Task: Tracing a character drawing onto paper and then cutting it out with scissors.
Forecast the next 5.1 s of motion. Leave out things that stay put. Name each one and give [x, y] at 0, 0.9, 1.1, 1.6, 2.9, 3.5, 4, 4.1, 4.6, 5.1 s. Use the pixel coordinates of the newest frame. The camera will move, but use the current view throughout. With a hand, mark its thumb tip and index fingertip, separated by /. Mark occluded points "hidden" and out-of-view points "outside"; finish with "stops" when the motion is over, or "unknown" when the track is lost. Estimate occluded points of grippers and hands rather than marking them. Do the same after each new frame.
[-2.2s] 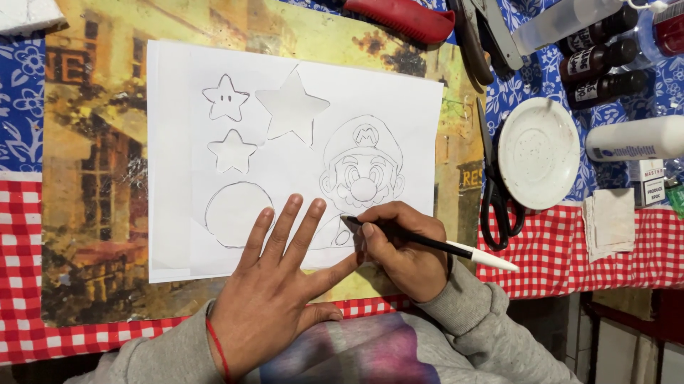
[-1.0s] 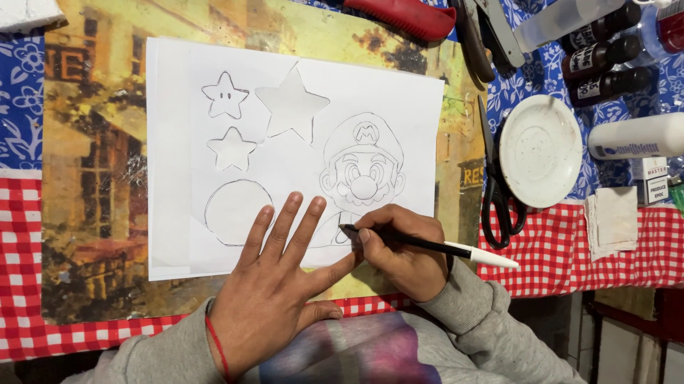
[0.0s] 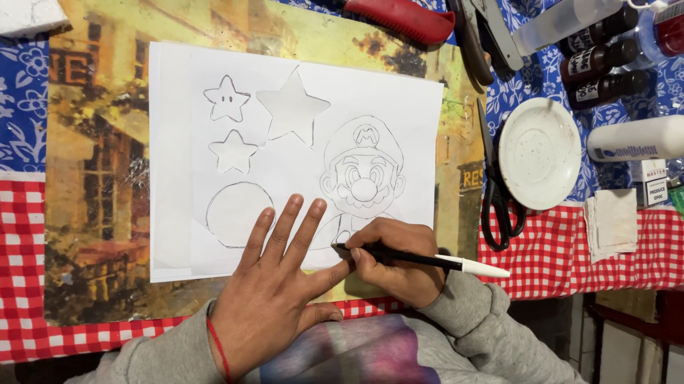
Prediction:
black pen with white cap: [421, 259] [421, 257] [461, 238] [481, 232] [481, 230] [480, 230] [482, 227] [482, 227] [480, 225] [484, 231]
left hand: [343, 319]/[350, 260] [343, 319]/[348, 263] [341, 315]/[363, 253] [346, 315]/[367, 247] [349, 316]/[370, 246] unknown
right hand: [356, 254]/[354, 244] [356, 255]/[353, 245] [396, 226]/[392, 221] [419, 229]/[415, 223] [418, 234]/[414, 230] [417, 232]/[414, 230] [423, 237]/[417, 237] [423, 238]/[417, 237] [422, 237]/[416, 237] [420, 226]/[416, 218]

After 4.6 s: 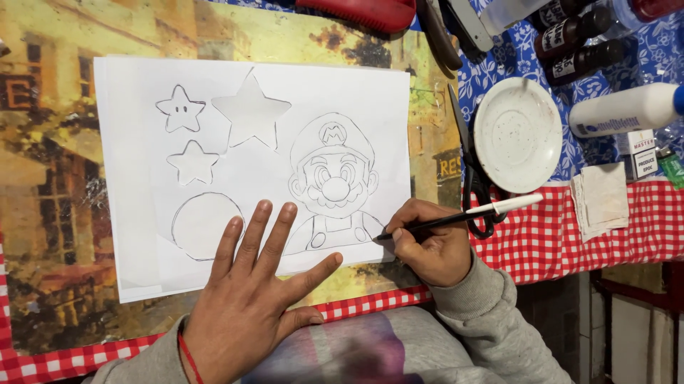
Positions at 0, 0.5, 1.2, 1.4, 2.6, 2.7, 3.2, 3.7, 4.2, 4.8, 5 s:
black pen with white cap: [457, 218] [459, 225] [446, 216] [445, 215] [465, 208] [470, 218] [421, 221] stops
right hand: [400, 234]/[394, 235] [395, 224]/[391, 216] [381, 220]/[378, 216] [381, 222]/[378, 220] [403, 208]/[401, 206] [410, 209]/[407, 203] [359, 224]/[354, 216] stops

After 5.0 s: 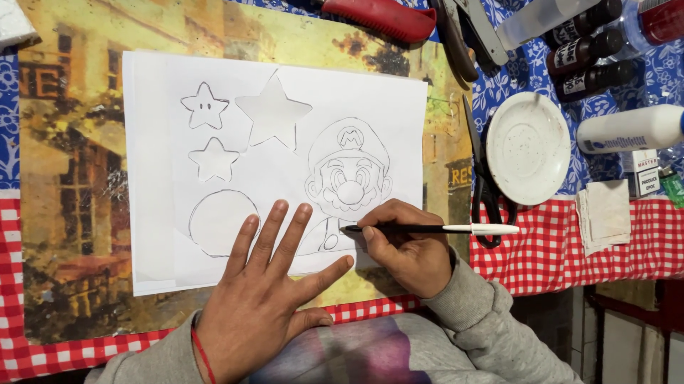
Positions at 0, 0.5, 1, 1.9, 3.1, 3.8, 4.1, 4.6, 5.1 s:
black pen with white cap: [430, 228] [459, 242] [415, 293] [416, 293] [428, 291] [433, 294] [447, 293] [456, 253] [452, 255]
right hand: [368, 232]/[366, 227] [399, 231]/[397, 221] [363, 257]/[368, 253] [362, 257]/[369, 253] [373, 251]/[382, 257] [381, 245]/[388, 252] [397, 240]/[406, 248] [424, 208]/[437, 185] [413, 211]/[434, 208]

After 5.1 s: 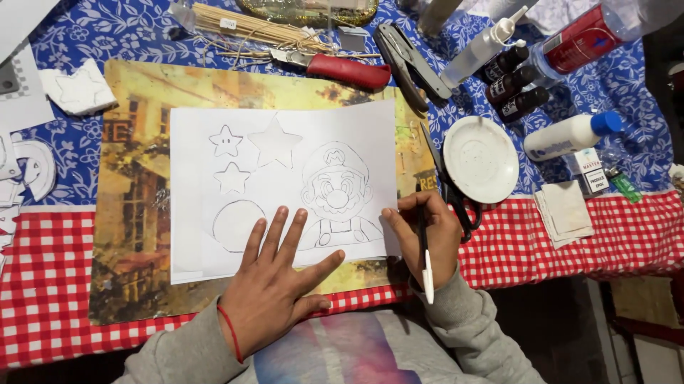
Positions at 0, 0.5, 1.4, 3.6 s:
black pen with white cap: [424, 243] [451, 251] [416, 208] [330, 100]
tracing sheet with star and round cutouts: [291, 189] [302, 176] [177, 136] outside
left hand: [331, 303]/[343, 252] [333, 318]/[347, 255] [224, 213]/[230, 209] outside
right hand: [387, 211]/[404, 207] [411, 204]/[427, 207] [357, 178]/[366, 165] outside

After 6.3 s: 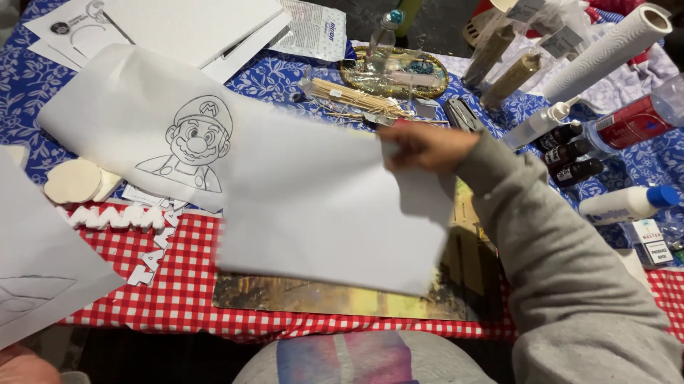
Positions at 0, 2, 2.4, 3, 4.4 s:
tracing sheet with star and round cutouts: hidden hidden outside [3, 223] [299, 217]
blank white paper sheet: [337, 203] [138, 22] [136, 29] stops
white foam board: [208, 30] hidden [246, 8] [181, 9] [499, 304]
right hand: [386, 166]/[371, 138] outside [219, 2]/[217, 12] [224, 7]/[225, 12] [531, 206]/[532, 205]

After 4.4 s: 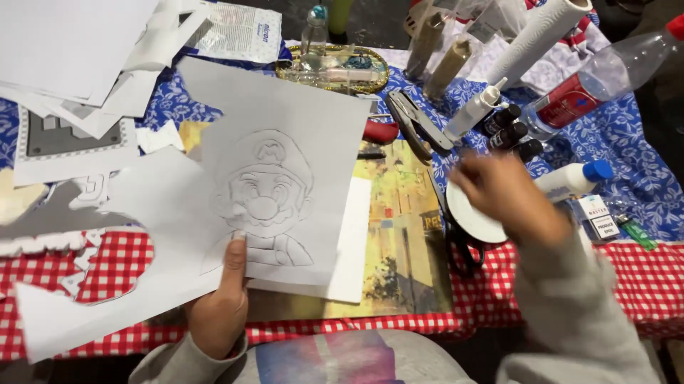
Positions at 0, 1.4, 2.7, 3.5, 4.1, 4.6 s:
tracing sheet with star and round cutouts: [203, 208] [200, 182] [250, 185] [272, 181] [294, 184] [304, 186]
black-handled scissors: [453, 229] [382, 296] [387, 285] [389, 287] stops
left hand: [243, 245]/[243, 230] [293, 222]/[280, 214] [318, 235]/[324, 227] [327, 235]/[327, 217] [335, 241]/[331, 217] [337, 244]/[333, 224]
right hand: [445, 180]/[449, 179] [408, 338]/[383, 290] [391, 326]/[389, 297] [394, 328]/[393, 302] [397, 331]/[396, 304] [402, 336]/[397, 306]

